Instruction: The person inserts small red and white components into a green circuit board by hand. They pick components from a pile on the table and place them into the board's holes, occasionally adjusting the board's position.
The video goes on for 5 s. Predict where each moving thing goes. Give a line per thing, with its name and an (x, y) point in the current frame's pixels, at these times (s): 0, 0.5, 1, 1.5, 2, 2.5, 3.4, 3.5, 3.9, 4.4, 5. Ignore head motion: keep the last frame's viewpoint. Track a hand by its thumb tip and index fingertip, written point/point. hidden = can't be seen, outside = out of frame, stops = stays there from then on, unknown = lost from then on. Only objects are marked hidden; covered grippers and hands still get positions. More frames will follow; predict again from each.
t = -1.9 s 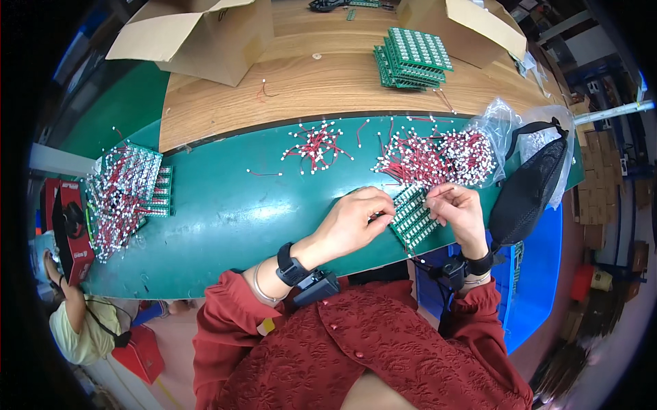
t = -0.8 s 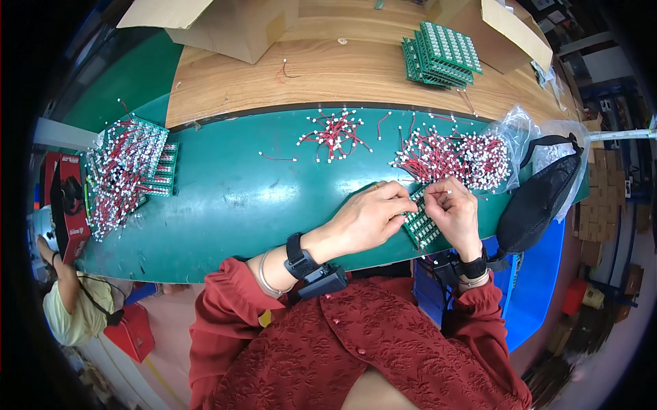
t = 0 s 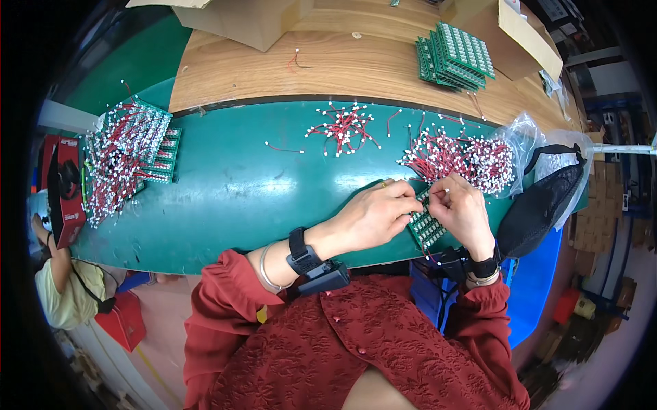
red wire with white connectors: (436, 194) (426, 198) (429, 209) (444, 196) (441, 195) (433, 185) (434, 189) (432, 189) hidden hidden hidden
left hand: (406, 220)/(419, 210) (404, 217)/(417, 208) (405, 219)/(418, 210) (405, 219)/(417, 211) (407, 219)/(420, 212) (408, 217)/(419, 210) (406, 218)/(419, 210) (405, 220)/(417, 210) (402, 221)/(411, 214) (403, 203)/(410, 199) (410, 223)/(413, 217)
right hand: (435, 197)/(436, 192) (432, 198)/(433, 195) (430, 203)/(432, 199) (438, 199)/(437, 195) (435, 201)/(437, 195) (433, 196)/(434, 191) (436, 195)/(434, 190) (435, 195)/(435, 189) (425, 204)/(427, 203) (461, 203)/(463, 198) (475, 166)/(476, 159)

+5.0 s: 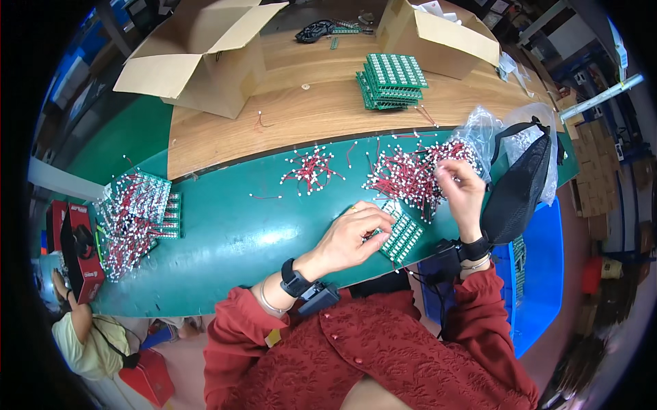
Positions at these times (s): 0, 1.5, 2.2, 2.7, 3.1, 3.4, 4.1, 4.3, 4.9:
red wire with white connectors: (443, 170) (417, 206) (407, 207) (403, 208) (407, 203) (405, 205) hidden hidden hidden
left hand: (387, 237)/(388, 232) (380, 223)/(381, 216) (383, 227)/(378, 224) (383, 226)/(378, 224) (383, 226)/(379, 224) (383, 227)/(379, 225) (383, 225)/(391, 212) (384, 240)/(394, 233) (391, 236)/(394, 225)
right hand: (437, 172)/(437, 165) (406, 211)/(405, 210) (404, 213)/(403, 210) (402, 214)/(402, 209) (405, 213)/(404, 209) (404, 212)/(403, 208) (420, 207)/(418, 201) (412, 201)/(413, 197) (410, 199)/(410, 201)

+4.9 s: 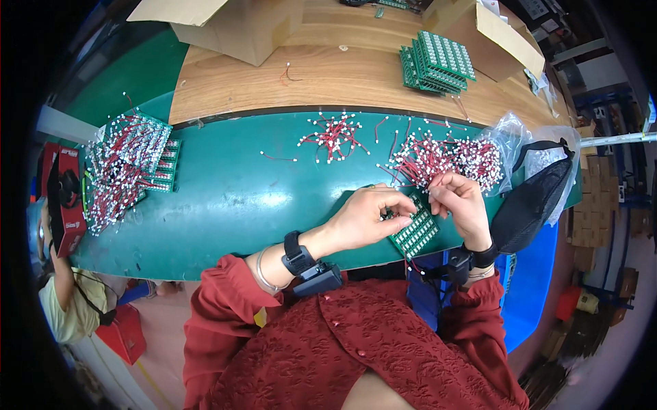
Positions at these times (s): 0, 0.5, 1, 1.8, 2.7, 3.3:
red wire with white connectors: (431, 189) (415, 197) (432, 197) (425, 200) hidden hidden
left hand: (406, 223)/(412, 213) (405, 208)/(406, 207) (406, 215)/(408, 210) (400, 226)/(398, 222) (397, 224)/(412, 206) (392, 230)/(410, 233)
right hand: (432, 189)/(431, 191) (414, 203)/(411, 197) (426, 202)/(427, 199) (421, 203)/(424, 201) (436, 199)/(434, 193) (425, 185)/(424, 180)

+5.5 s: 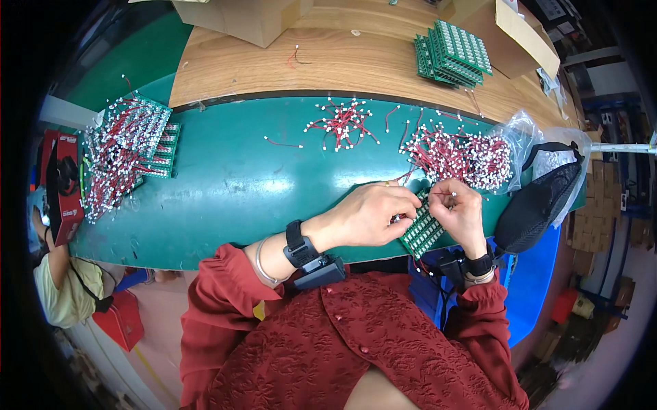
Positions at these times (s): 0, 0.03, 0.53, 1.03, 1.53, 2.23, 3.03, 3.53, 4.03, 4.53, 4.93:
green circuit board with white sockets: (420, 227) (420, 227) (420, 227) (418, 228) (421, 232) (422, 198) (417, 204) (417, 205) stops
red wire with white connectors: hidden hidden hidden hidden hidden (450, 156) (423, 194) (432, 205) (425, 202) stops
left hand: (406, 224)/(410, 220) (406, 224)/(410, 219) (405, 224)/(410, 219) (405, 223)/(409, 220) (402, 235)/(402, 232) (403, 217)/(403, 212) (405, 199)/(408, 191) (397, 208)/(400, 202) (401, 206)/(402, 201) stops
right hand: (432, 198)/(435, 195) (432, 198)/(434, 195) (432, 200)/(435, 196) (431, 201)/(434, 197) (425, 203)/(427, 199) (442, 155)/(443, 151) (417, 197)/(418, 193) (420, 210)/(421, 206) stops

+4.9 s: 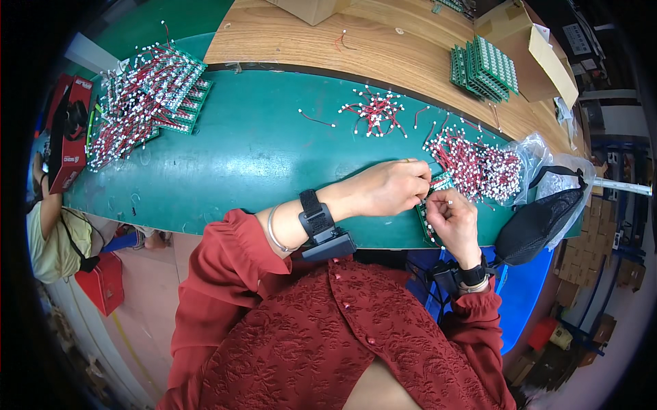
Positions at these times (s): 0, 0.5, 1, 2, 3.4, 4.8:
left hand: (417, 201)/(416, 197) (417, 201)/(416, 198) (417, 201)/(416, 197) (403, 199)/(407, 196) (451, 206)/(445, 201) (458, 203)/(454, 198)
right hand: (428, 205)/(432, 201) (430, 206)/(433, 202) (427, 206)/(432, 202) (458, 210)/(462, 204) (468, 212)/(475, 205) (477, 208)/(478, 203)

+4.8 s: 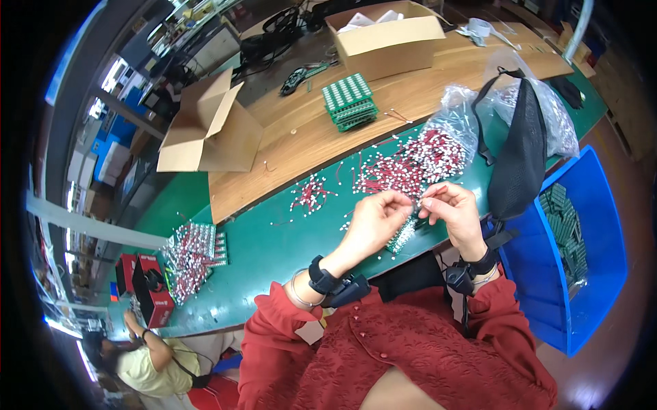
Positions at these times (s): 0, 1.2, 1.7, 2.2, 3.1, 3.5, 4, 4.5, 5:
red wire with white connectors: (420, 203) (403, 207) (395, 220) (398, 217) (396, 217) (392, 220) hidden hidden hidden
left hand: (408, 209)/(407, 207) (389, 217)/(390, 215) (372, 238)/(372, 230) (373, 240)/(374, 233) (373, 240)/(375, 232) (374, 241)/(375, 233) (362, 242)/(367, 235) stops
right hand: (425, 200)/(423, 195) (402, 214)/(403, 212) (391, 225)/(390, 221) (396, 225)/(394, 219) (395, 221)/(393, 218) (392, 223)/(391, 219) (383, 236)/(382, 231) (429, 208)/(433, 198) (455, 193)/(456, 190)

